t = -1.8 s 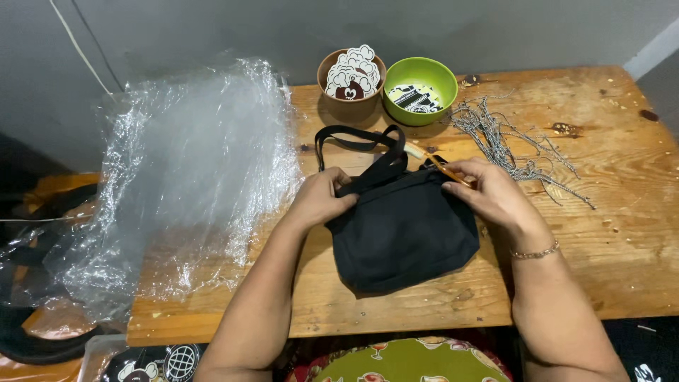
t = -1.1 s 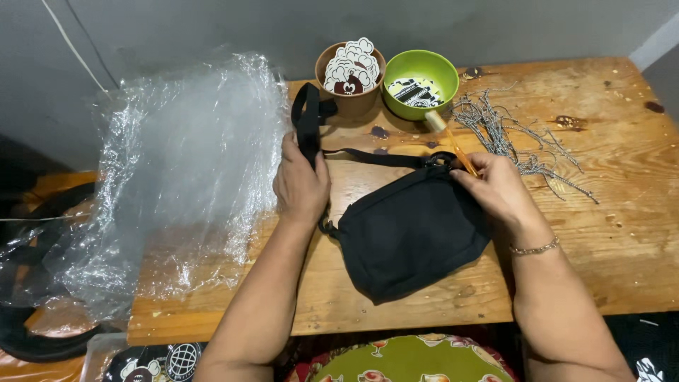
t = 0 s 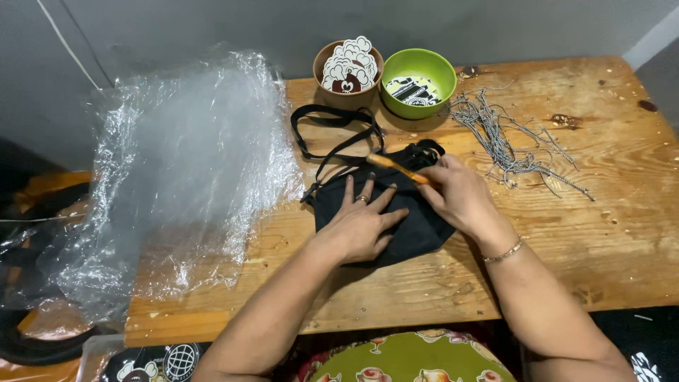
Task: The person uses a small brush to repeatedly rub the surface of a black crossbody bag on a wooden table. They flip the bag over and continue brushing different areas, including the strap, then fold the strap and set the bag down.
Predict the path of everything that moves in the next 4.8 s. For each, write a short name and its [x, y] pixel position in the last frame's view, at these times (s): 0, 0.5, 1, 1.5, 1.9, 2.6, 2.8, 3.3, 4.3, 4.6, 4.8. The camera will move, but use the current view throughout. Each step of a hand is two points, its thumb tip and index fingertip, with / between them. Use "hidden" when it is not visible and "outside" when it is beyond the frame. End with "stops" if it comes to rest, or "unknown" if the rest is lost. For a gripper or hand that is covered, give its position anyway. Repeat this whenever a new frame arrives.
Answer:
black crossbody bag: [386, 210] [388, 197] [387, 197] [389, 198] [389, 195] stops
orange toothbrush: [406, 173] [422, 155] [431, 175] [458, 172] [385, 183] [406, 177] [453, 167] [436, 165] [380, 192] [440, 204] [399, 211]
left hand: [390, 240]/[405, 213] [383, 199]/[358, 170] [390, 209]/[357, 161] [393, 207]/[348, 153] [391, 211]/[350, 154] [391, 208]/[347, 156] [394, 200]/[346, 159] [391, 206]/[344, 164] [363, 181]/[341, 155] [366, 173]/[348, 160] [367, 175]/[349, 160]
right hand: [421, 188]/[420, 175] [435, 168]/[433, 158] [448, 187]/[445, 184] [471, 179]/[474, 175] [400, 190]/[395, 188] [427, 191]/[421, 185] [470, 174]/[467, 166] [454, 180]/[446, 176] [399, 206]/[385, 197] [475, 206]/[465, 204] [435, 215]/[419, 211]

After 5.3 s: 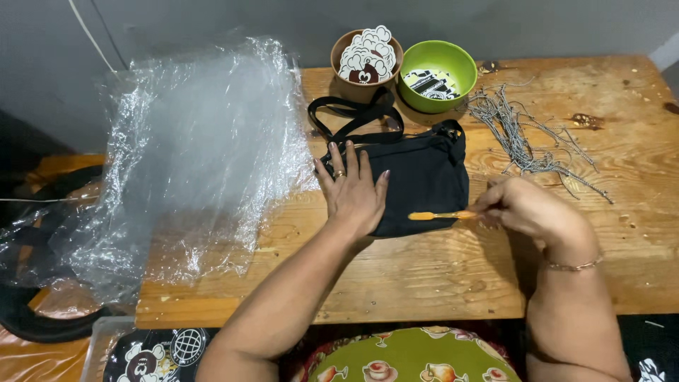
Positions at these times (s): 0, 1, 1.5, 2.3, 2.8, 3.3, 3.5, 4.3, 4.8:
orange toothbrush: [452, 215] [482, 166] [467, 180] [444, 173] [413, 198] [405, 184] [428, 149] [452, 143] [406, 157]
right hand: [488, 221]/[472, 218] [513, 173]/[513, 166] [497, 186]/[496, 184] [475, 183]/[473, 177] [434, 201]/[435, 195] [418, 188]/[418, 186] [449, 161]/[454, 158] [473, 161]/[476, 155] [427, 170]/[429, 166]

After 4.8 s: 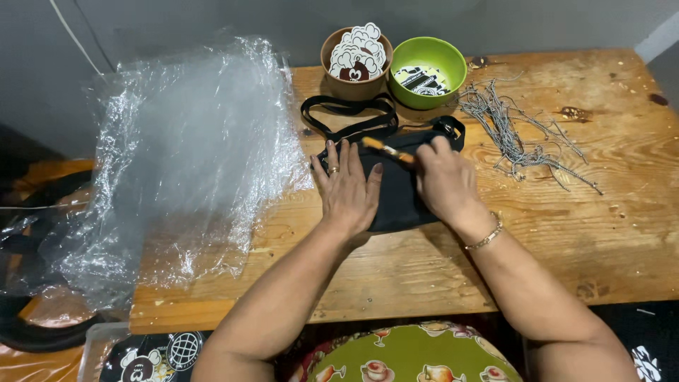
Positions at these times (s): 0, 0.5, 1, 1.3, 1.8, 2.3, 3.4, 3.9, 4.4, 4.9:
orange toothbrush: [397, 154] [384, 168] [397, 198] [388, 189] [463, 147] [433, 167] [439, 135] [452, 138] [455, 142] [464, 152]
left hand: [381, 165]/[356, 147] [378, 162]/[355, 143] [378, 163]/[356, 143] [380, 163]/[360, 148] [381, 173]/[358, 148] [383, 176]/[358, 153] stops
right hand: [418, 167]/[420, 162] [401, 179]/[404, 177] [421, 203]/[423, 195] [404, 196]/[407, 193] [495, 163]/[493, 163] [458, 177]/[457, 169] [460, 148]/[460, 147] [473, 151]/[472, 149] [475, 160]/[477, 155] [491, 159]/[495, 159]

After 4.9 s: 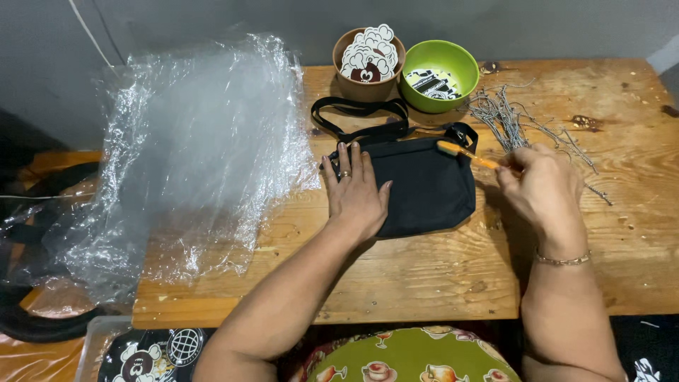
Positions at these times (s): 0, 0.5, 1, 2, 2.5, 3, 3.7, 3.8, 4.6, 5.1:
black crossbody bag: [405, 188] [405, 188] [404, 190] [413, 206] [428, 204] [424, 205] [421, 213] [421, 212] [419, 215] [417, 222]
orange toothbrush: [474, 158] [412, 211] [446, 183] [471, 153] [470, 148] [422, 181] [482, 165] [478, 156] [467, 177] [483, 161]
left hand: [390, 183]/[366, 152] [391, 172]/[369, 152] [398, 189]/[369, 151] [380, 176]/[367, 170] [380, 173]/[371, 157] [406, 214]/[366, 152] [403, 215]/[364, 147] [404, 214]/[365, 146] [400, 216]/[365, 148] [401, 222]/[367, 149]
right hand: [501, 167]/[505, 167] [434, 214]/[434, 210] [474, 193]/[473, 183] [483, 164]/[493, 155] [475, 166]/[502, 137] [447, 191]/[444, 185] [511, 173]/[512, 170] [505, 166]/[506, 161] [492, 185]/[488, 177] [472, 182]/[469, 174]

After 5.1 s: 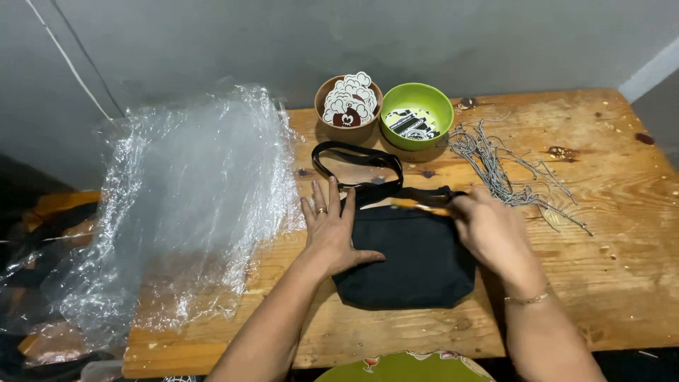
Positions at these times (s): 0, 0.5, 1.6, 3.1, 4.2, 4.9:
black crossbody bag: [402, 258] [399, 259] [369, 250] [405, 267] [386, 267] [400, 286]
orange toothbrush: [463, 195] [455, 206] [473, 158] [448, 187] [434, 193] [451, 180]
left hand: [386, 257]/[351, 187] [380, 246]/[349, 187] [350, 233]/[351, 177] [351, 210]/[353, 198] [322, 185]/[323, 179] [370, 234]/[367, 211]
right hand: [454, 216]/[451, 207] [459, 222]/[473, 209] [460, 182]/[457, 183] [450, 214]/[457, 218] [436, 218]/[450, 223] [447, 214]/[448, 215]

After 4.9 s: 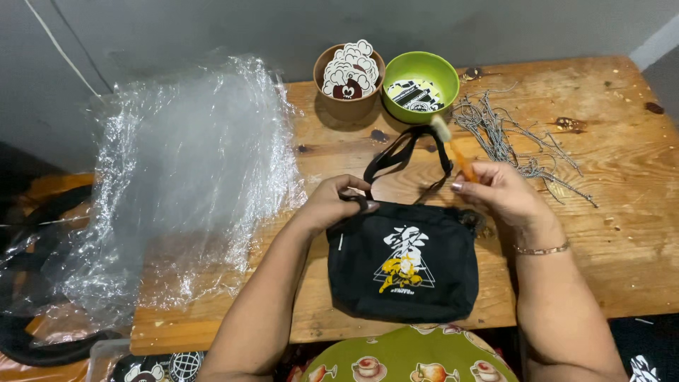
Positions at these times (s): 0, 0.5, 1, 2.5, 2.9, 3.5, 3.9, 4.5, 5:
black crossbody bag: [403, 261] [402, 264] [404, 262] [391, 225] [390, 226] [385, 216] [383, 213] [378, 209] [378, 207]
orange toothbrush: [456, 153] [419, 165] [496, 116] [536, 116] [444, 151] [413, 161] [408, 161] [395, 175] [436, 181]
left hand: [373, 210]/[369, 187] [377, 214]/[378, 187] [357, 218]/[374, 195] [339, 178]/[334, 172] [328, 179]/[330, 160] [327, 178]/[329, 155] [402, 233]/[397, 196] [403, 235]/[386, 187] [401, 239]/[365, 165]
right hand: [452, 189]/[452, 189] [422, 194]/[435, 188] [475, 147]/[483, 144] [496, 147]/[508, 147] [442, 175]/[453, 167] [416, 190]/[427, 172] [413, 184]/[424, 168] [409, 184]/[414, 177] [454, 190]/[461, 184]

